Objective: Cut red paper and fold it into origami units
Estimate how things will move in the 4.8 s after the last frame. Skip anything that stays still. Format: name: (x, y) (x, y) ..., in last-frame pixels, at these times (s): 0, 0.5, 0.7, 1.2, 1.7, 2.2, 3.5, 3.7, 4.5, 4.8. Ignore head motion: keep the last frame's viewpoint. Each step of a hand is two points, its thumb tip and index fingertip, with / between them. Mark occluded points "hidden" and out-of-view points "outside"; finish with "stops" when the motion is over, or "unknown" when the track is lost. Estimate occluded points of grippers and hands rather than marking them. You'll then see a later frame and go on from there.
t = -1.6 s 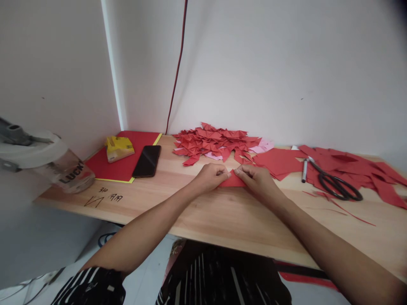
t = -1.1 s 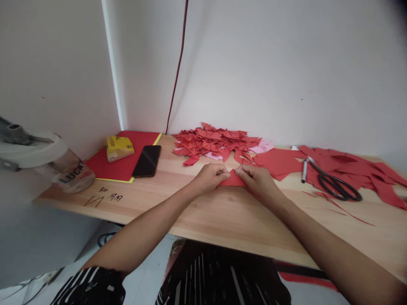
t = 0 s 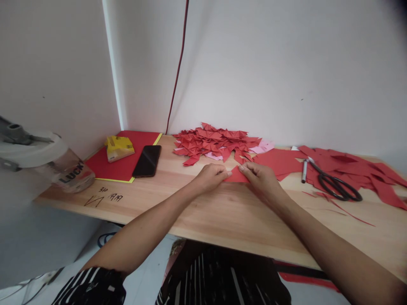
red folded paper triangle: (238, 176) (239, 174) (239, 174) (236, 178) (234, 179) (236, 178) (230, 183) (228, 178) stops
left hand: (232, 173)/(218, 179) (231, 175)/(223, 181) (229, 174)/(221, 180) (232, 176)/(228, 179) (231, 175)/(221, 181) (233, 178)/(222, 182) (229, 174)/(226, 179) (225, 170)/(221, 175) (223, 166)/(215, 172) (225, 167)/(217, 173)
right hand: (240, 167)/(250, 178) (242, 166)/(250, 176) (242, 166)/(250, 176) (238, 168)/(245, 180) (236, 170)/(241, 181) (237, 169)/(245, 181) (232, 173)/(241, 186) stops

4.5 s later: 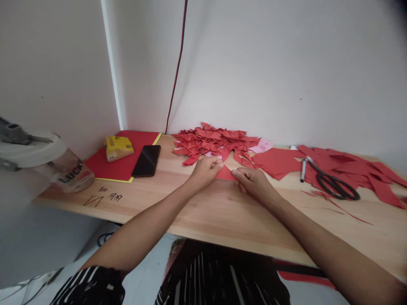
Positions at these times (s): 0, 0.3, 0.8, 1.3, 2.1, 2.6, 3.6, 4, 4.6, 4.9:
red folded paper triangle: (225, 175) (225, 176) (229, 182) (230, 182) (238, 175) stops
left hand: (222, 165)/(215, 171) (224, 167)/(216, 173) (228, 172)/(224, 179) (229, 173)/(222, 180) (230, 172)/(219, 179) (229, 171)/(221, 181) (230, 171)/(219, 179) (230, 168)/(214, 177) (229, 168)/(217, 179) (228, 168)/(217, 179)
right hand: (232, 171)/(241, 187) (233, 172)/(240, 184) (232, 174)/(241, 183) (233, 172)/(241, 183) (240, 166)/(248, 177) stops

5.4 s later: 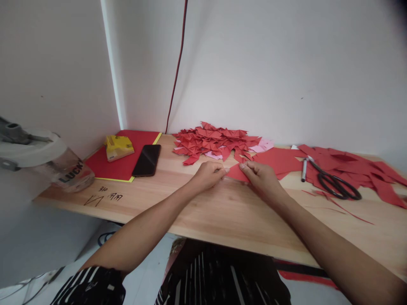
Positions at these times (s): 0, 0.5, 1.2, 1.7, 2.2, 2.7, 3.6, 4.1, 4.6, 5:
red folded paper triangle: (238, 174) (235, 177) (236, 177) (236, 176) (238, 173) (239, 171) (237, 179) (236, 172) (231, 179) (227, 172)
left hand: (228, 170)/(219, 181) (229, 173)/(219, 182) (229, 174)/(219, 182) (227, 173)/(221, 181) (229, 170)/(217, 179) (224, 161)/(219, 167) (230, 174)/(224, 184) (228, 168)/(218, 180) (234, 169)/(227, 178) (229, 162)/(218, 170)

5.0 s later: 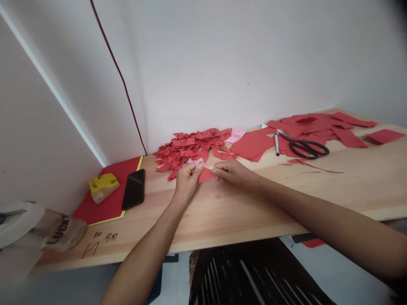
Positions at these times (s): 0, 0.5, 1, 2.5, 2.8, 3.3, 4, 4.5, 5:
red folded paper triangle: (205, 175) (207, 174) (206, 175) (215, 176) (213, 173) (208, 172) (209, 174) stops
left hand: (203, 166)/(198, 177) (202, 162)/(198, 177) (201, 164)/(197, 179) (200, 172)/(211, 167) (209, 179)/(211, 179) (207, 179)/(210, 179) (206, 176)/(204, 182) stops
right hand: (211, 171)/(221, 180) (213, 168)/(222, 175) (210, 169)/(219, 178) (213, 168)/(220, 171) (207, 165)/(214, 168) (215, 174)/(213, 175) (213, 175)/(219, 179) stops

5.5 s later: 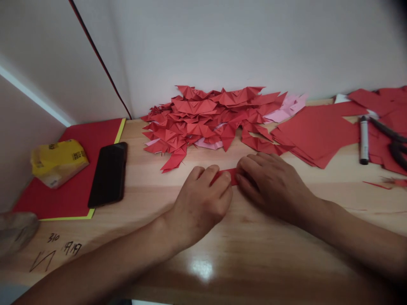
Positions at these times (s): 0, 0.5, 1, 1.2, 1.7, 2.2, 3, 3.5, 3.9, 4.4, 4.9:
red folded paper triangle: (230, 176) (232, 177) (232, 177) (232, 178) (228, 178) (228, 180) (222, 176) (221, 178) (224, 178) (223, 179) (230, 177)
left hand: (227, 189)/(226, 189) (225, 195)/(229, 184) (225, 198)/(228, 186) (225, 199)/(228, 187) (227, 200)/(227, 191) (224, 201)/(224, 195) (226, 200)/(227, 188) (225, 200)/(223, 193) (220, 202)/(219, 202) (218, 202)/(220, 201) (229, 192)/(217, 179)
right hand: (240, 174)/(244, 179) (247, 190)/(238, 185) (249, 204)/(240, 196) (249, 204)/(244, 195) (250, 213)/(229, 196) (251, 212)/(243, 198) (233, 208)/(224, 183) (235, 205)/(228, 176) (239, 205)/(238, 174) (236, 210)/(230, 195) (240, 187)/(237, 178)

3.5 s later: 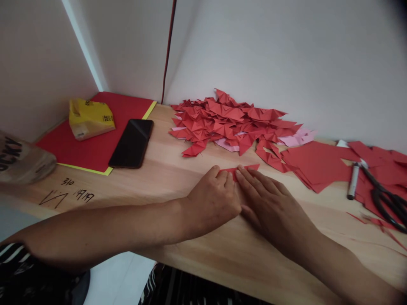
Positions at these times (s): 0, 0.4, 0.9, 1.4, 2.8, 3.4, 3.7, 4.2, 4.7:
left hand: (234, 191)/(231, 187) (228, 192)/(225, 193) (227, 192)/(227, 193) (238, 187)/(229, 174) (234, 176)/(231, 180) (232, 184)/(228, 190) (235, 185)/(231, 188) (233, 183)/(229, 187) (230, 190)/(229, 195)
right hand: (239, 199)/(239, 175) (244, 200)/(247, 175) (242, 201)/(236, 190) (247, 186)/(245, 178) (244, 186)/(241, 187) (243, 185)/(244, 189) stops

